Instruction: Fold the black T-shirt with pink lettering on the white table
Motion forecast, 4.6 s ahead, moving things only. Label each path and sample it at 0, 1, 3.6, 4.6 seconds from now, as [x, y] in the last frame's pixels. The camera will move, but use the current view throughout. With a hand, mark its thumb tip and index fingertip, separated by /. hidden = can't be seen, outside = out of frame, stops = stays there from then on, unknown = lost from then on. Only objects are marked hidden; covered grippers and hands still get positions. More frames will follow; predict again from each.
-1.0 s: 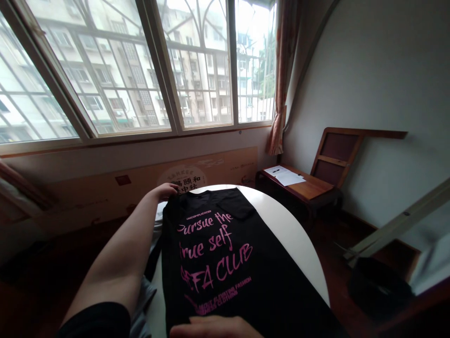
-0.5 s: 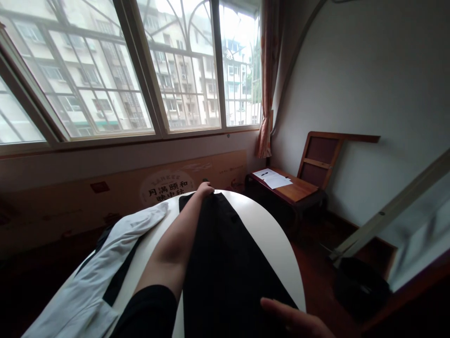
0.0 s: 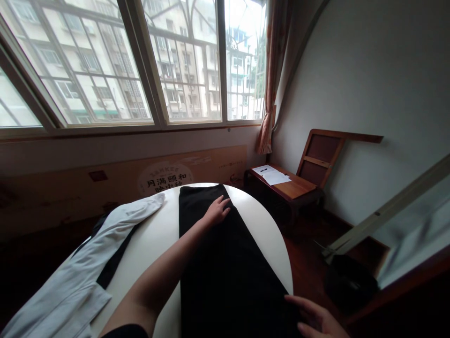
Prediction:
black T-shirt with pink lettering: [226, 263] [231, 292] outside [213, 270]
left hand: [230, 209]/[229, 200] outside unknown
right hand: [297, 324]/[280, 298] [298, 324]/[289, 304] outside [230, 215]/[231, 213]

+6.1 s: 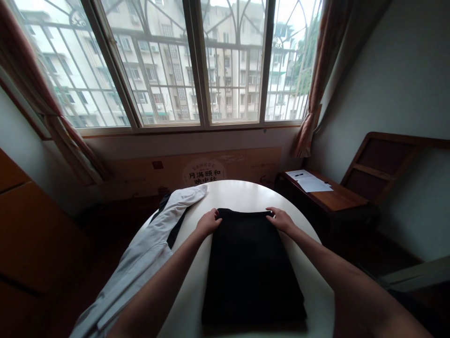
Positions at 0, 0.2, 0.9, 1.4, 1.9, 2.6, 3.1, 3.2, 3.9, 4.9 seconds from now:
black T-shirt with pink lettering: [251, 263] [251, 262] [250, 258] [250, 258] [250, 258] [250, 258] [250, 258] [250, 258] [249, 259] [264, 252]
left hand: [220, 218]/[219, 216] [220, 218]/[221, 216] [243, 263]/[247, 249] [237, 275]/[235, 250] [248, 276]/[245, 253] [216, 265]/[217, 255] [237, 234]/[235, 223] [237, 234]/[236, 224] [235, 231]/[234, 226] [247, 218]/[245, 205]
right hand: [268, 215]/[266, 208] [268, 213]/[265, 208] [256, 245]/[250, 231] [265, 266]/[259, 248] [260, 283]/[254, 255] [296, 273]/[286, 262] [251, 324]/[235, 298] [249, 315]/[234, 294] [281, 230]/[284, 227] [288, 223]/[283, 215]

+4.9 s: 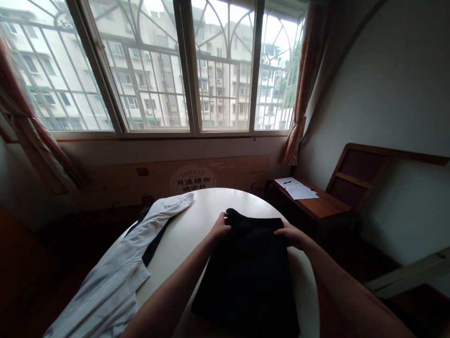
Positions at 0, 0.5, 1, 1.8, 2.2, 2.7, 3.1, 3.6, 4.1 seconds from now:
black T-shirt with pink lettering: [250, 268] [278, 234] [265, 223] [262, 219] [261, 219] [263, 221] [264, 222] stops
left hand: [233, 230]/[232, 216] [244, 209]/[248, 198] [233, 199]/[233, 193] [257, 251]/[261, 253] [268, 267]/[263, 245] [267, 269]/[263, 247] stops
right hand: [275, 234]/[270, 226] [279, 205]/[275, 200] [266, 196]/[270, 187] [289, 247]/[278, 231] [259, 228]/[255, 215] [267, 202]/[272, 198] [266, 205]/[268, 202] [273, 203]/[273, 200] [239, 203]/[243, 203]

